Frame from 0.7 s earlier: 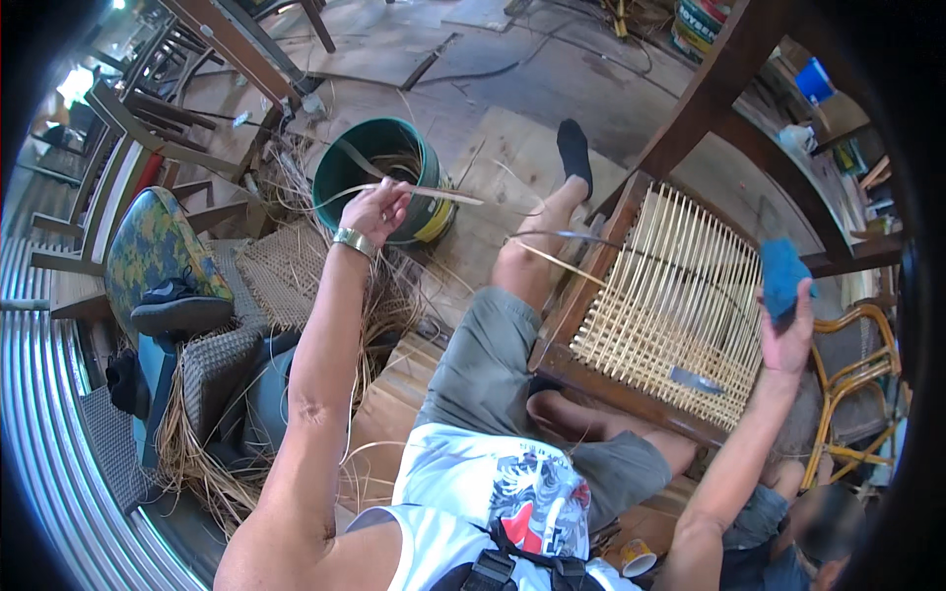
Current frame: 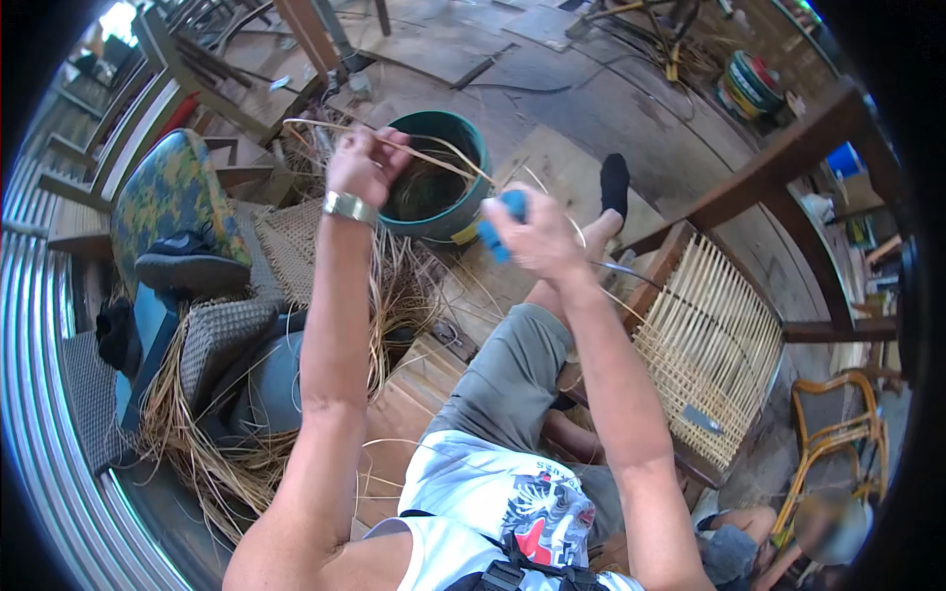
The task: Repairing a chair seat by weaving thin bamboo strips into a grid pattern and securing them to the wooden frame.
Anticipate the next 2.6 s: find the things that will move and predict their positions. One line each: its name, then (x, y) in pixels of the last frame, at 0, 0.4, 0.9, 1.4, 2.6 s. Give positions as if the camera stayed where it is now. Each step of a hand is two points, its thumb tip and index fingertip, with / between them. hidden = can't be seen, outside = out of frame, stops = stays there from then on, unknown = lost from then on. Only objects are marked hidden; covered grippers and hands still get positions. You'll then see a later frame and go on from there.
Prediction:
blue sponge: (503, 222) (502, 189) (489, 235) (693, 164) (558, 215)
long thin bamboo strip: (421, 154) (524, 153) (485, 167) (486, 189) (606, 190)
left hand: (368, 123)/(376, 132) (491, 198)/(492, 218) (465, 238)/(466, 245) (271, 262)/(267, 263) (530, 233)/(524, 243)
right hand: (489, 201)/(500, 209) (510, 182)/(492, 186) (481, 222)/(475, 224) (709, 153)/(696, 141) (571, 193)/(558, 194)

